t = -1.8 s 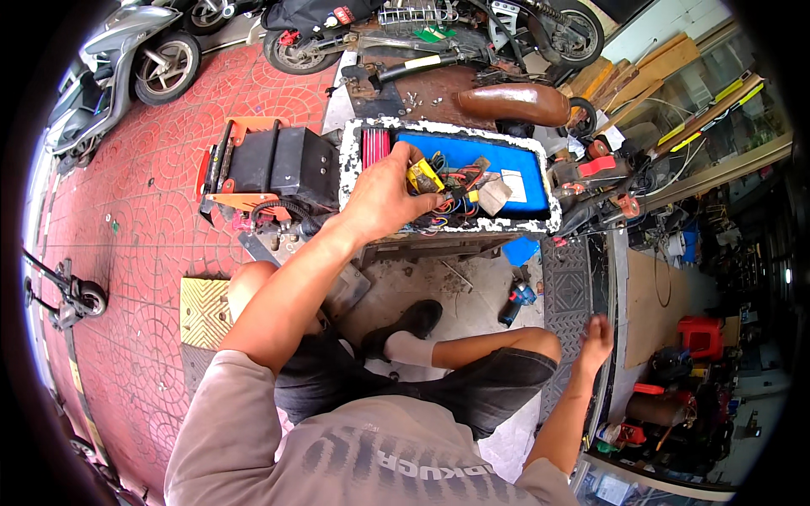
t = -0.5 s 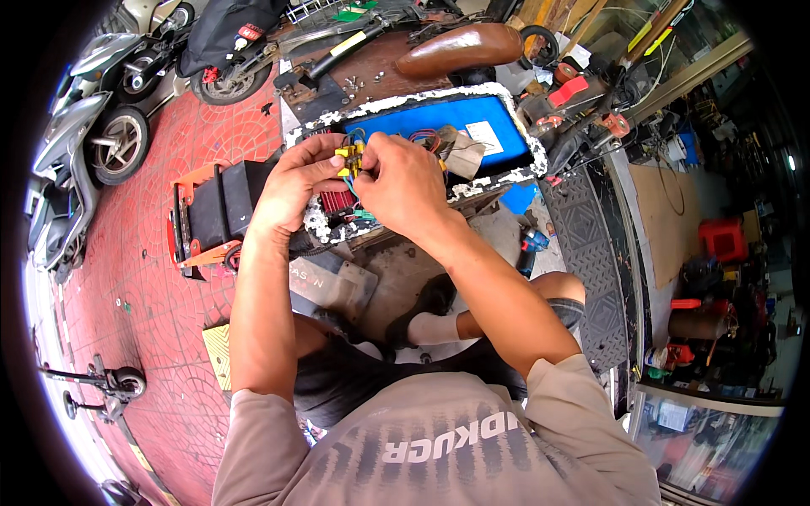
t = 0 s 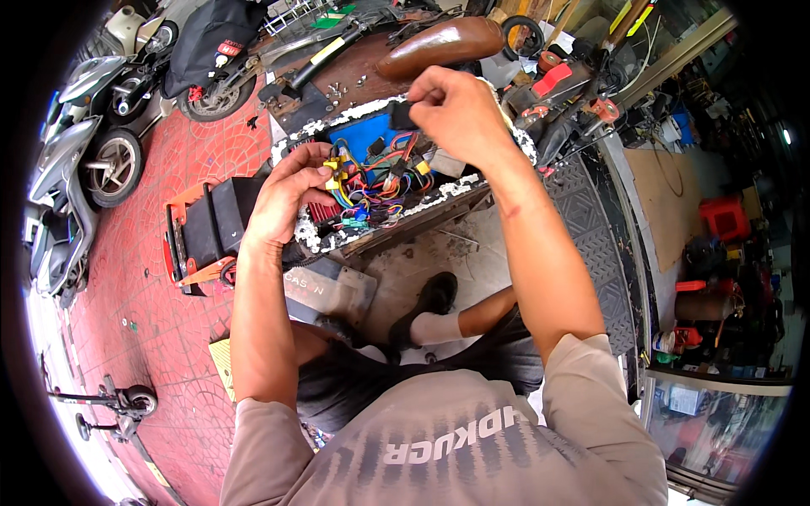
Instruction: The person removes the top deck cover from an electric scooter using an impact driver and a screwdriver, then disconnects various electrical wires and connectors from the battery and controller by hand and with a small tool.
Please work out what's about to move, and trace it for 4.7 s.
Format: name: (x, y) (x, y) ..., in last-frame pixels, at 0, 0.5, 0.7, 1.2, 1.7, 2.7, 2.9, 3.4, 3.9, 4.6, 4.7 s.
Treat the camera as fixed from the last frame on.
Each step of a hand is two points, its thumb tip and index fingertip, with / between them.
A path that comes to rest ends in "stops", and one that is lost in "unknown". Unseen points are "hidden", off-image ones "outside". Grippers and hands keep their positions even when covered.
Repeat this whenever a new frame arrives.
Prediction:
yellow terminal block with wires: (335, 176) (336, 164) (333, 170) (330, 192) stops
small black plastic cover: (402, 115) (438, 112) stops
white wire connector socket: hidden hidden hidden (329, 160) (338, 173) (342, 179) (334, 180) (323, 155) hidden hidden hidden
white wire connector plug: hidden hidden (391, 183) (386, 176) (360, 174) (354, 185) (346, 187) (364, 158) hidden hidden hidden
left hand: (324, 167)/(334, 150) (340, 171)/(337, 162) (338, 176)/(338, 163) (327, 159)/(334, 165) (324, 180)/(344, 160) (328, 171)/(342, 165) (319, 172)/(334, 165) (304, 161)/(321, 138) (267, 101)/(282, 100) (330, 53)/(338, 56) (344, 54)/(350, 55)
right hand: (417, 109)/(416, 99) (380, 162)/(378, 157) (399, 179)/(398, 172) (398, 178)/(402, 163) (356, 184)/(363, 168) (362, 194)/(352, 185) (357, 193)/(349, 186) (369, 182)/(360, 154) (565, 369)/(564, 377) (426, 442)/(427, 438) (424, 445)/(425, 441)

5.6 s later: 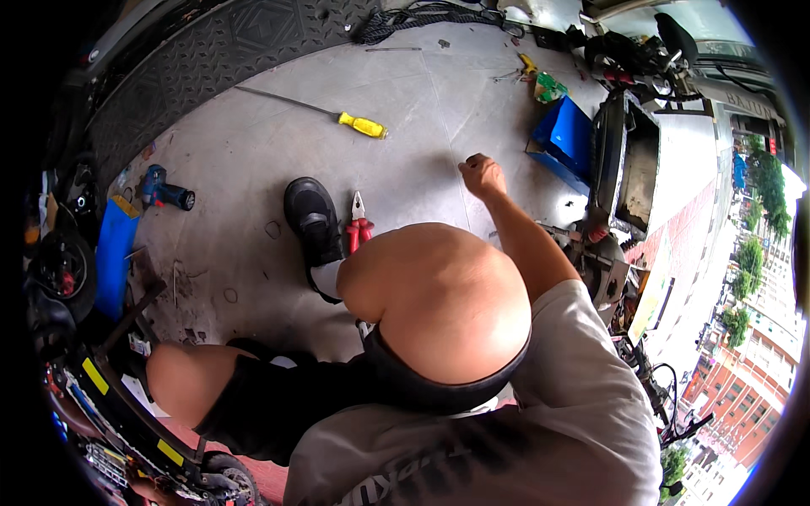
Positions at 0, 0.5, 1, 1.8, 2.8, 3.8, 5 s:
white wire connector socket: hidden hidden hidden (133, 474) (141, 485) (144, 487) (149, 477)
small red-handled screwdriver: hidden (506, 83) (499, 127) hidden hidden (94, 305) hidden
left hand: (124, 464)/(120, 457) (153, 490)/(146, 484) (159, 493)/(144, 492) (135, 474)/(131, 463) (144, 486)/(138, 479) (146, 487)/(142, 480) (156, 476)/(145, 478)
right hand: (462, 165)/(470, 161) (495, 95)/(507, 79) (498, 131)/(501, 137) unknown

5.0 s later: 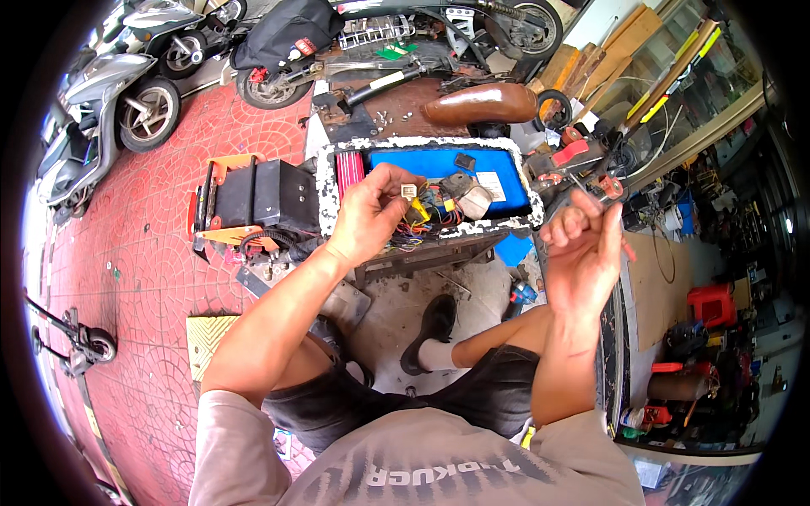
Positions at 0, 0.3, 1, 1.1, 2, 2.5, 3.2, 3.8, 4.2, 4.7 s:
white wire connector socket: (409, 191) (401, 187) (409, 172) (414, 176) (449, 164) (444, 165) (449, 167) (448, 168) (446, 167) (424, 169)
small red-handled screwdriver: (604, 215) (555, 184) (483, 158) (482, 160) (482, 145) (477, 143) (479, 140) (479, 141) (480, 140) (494, 160)
left hand: (401, 204)/(414, 184) (401, 197)/(411, 180) (409, 171)/(420, 175) (413, 173)/(427, 177) (430, 175)/(436, 175) (429, 181)/(433, 178) (431, 181)/(431, 179) (428, 180)/(431, 177) (427, 175)/(429, 173) (413, 172)/(421, 170)
right hand: (620, 217)/(577, 197) (500, 150)/(490, 131) (434, 163)/(427, 168) (432, 167)/(430, 165) (469, 149)/(459, 150) (465, 147)/(454, 150) (469, 147)/(460, 151) (469, 147)/(460, 151) (467, 146)/(456, 151) (441, 169)/(443, 164)

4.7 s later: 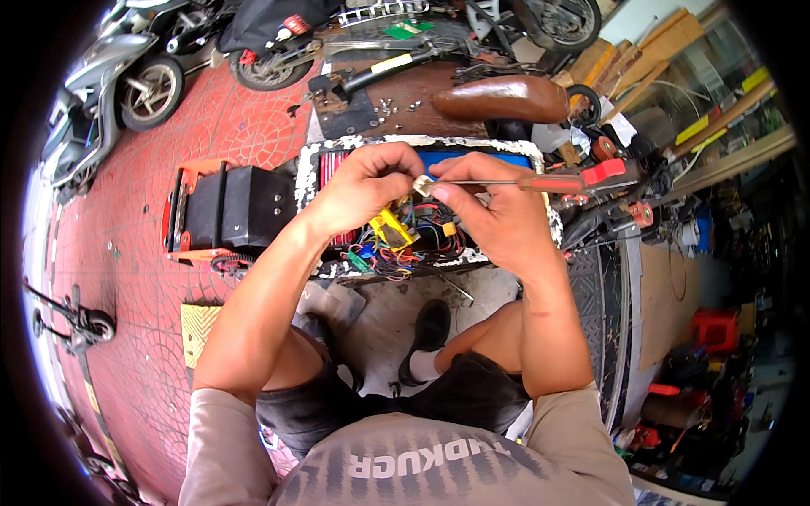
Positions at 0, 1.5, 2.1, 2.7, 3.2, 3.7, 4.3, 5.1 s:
white wire connector socket: (423, 185) (431, 185) (429, 184) (446, 187) (446, 176) (445, 181) (444, 182) (428, 187)
small red-handled screwdriver: (513, 182) (499, 203) (519, 194) (525, 160) (526, 157) (529, 160) (532, 167) (488, 238)
left hand: (410, 185)/(420, 183) (416, 188)/(421, 187) (396, 177)/(402, 174) (423, 180)/(425, 189) (416, 193)/(416, 193) (419, 195)/(419, 188) (419, 180)/(419, 173) (408, 189)/(409, 179)
right hand: (443, 189)/(447, 182) (446, 194)/(458, 187) (446, 184)/(450, 178) (469, 172)/(469, 171) (468, 165)/(470, 164) (464, 169)/(468, 170) (468, 176)/(468, 176) (444, 206)/(461, 202)

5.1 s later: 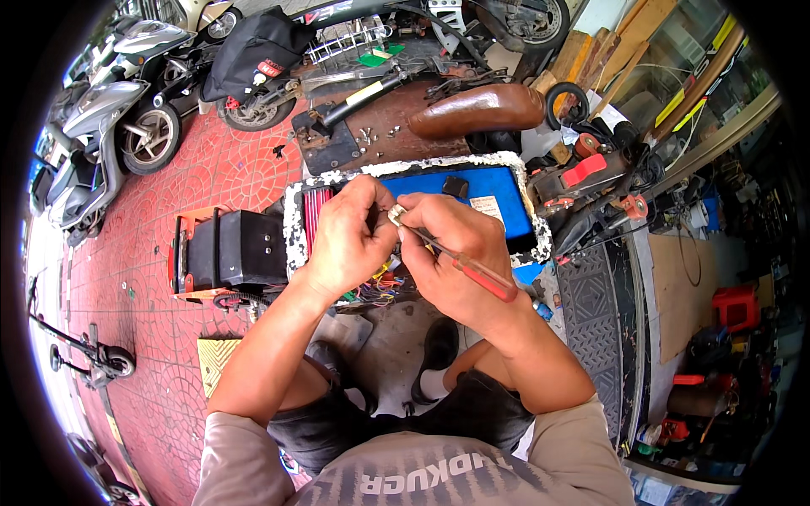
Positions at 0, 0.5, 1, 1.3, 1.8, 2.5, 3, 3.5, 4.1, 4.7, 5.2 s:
white wire connector socket: (396, 215) (399, 212) (395, 214) (385, 221) (385, 223) (403, 203) (405, 199) (409, 208) (407, 216) (396, 221) (398, 235)
small red-handled screwdriver: (456, 258) (446, 257) (482, 228) (470, 259) (491, 221) (498, 185) (493, 183) (484, 176) (501, 182) (499, 233) (474, 258)
left hand: (382, 217)/(380, 208) (381, 213)/(384, 205) (377, 224)/(383, 217) (385, 220)/(381, 216) (363, 228)/(370, 220) (380, 224)/(391, 206) (372, 214)/(386, 206) (388, 221)/(393, 224) (390, 224)/(392, 224) (385, 218)/(390, 218) (390, 226)/(396, 224)
right hand: (409, 232)/(423, 227) (406, 230)/(424, 230) (407, 225)/(416, 215) (402, 234)/(415, 231) (413, 224)/(424, 221) (432, 193)/(435, 191) (436, 189)/(436, 184) (436, 191)/(435, 189) (430, 202)/(433, 196) (421, 224)/(429, 223) (418, 240)/(427, 234)

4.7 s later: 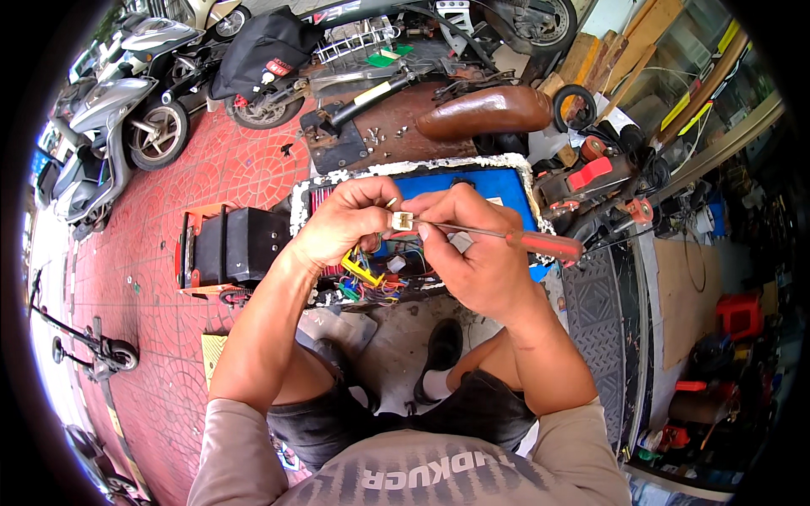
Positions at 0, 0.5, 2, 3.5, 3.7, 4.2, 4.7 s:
white wire connector socket: (402, 221) (404, 235) (416, 207) (399, 226) (400, 230) (400, 224) (391, 215)
small red-handled screwdriver: (504, 235) (478, 259) (498, 178) (482, 258) (476, 259) (452, 259) (470, 244)
left hand: (392, 218)/(396, 218) (396, 226)/(402, 224) (389, 211)/(390, 214) (383, 228)/(400, 216) (384, 230)/(396, 223) (393, 223)/(396, 220) (372, 201)/(375, 200)
right hand: (427, 224)/(435, 223) (424, 240)/(432, 234) (439, 193)/(440, 191) (419, 238)/(426, 229) (419, 240)/(424, 234) (414, 241)/(424, 233) (404, 221)/(409, 216)

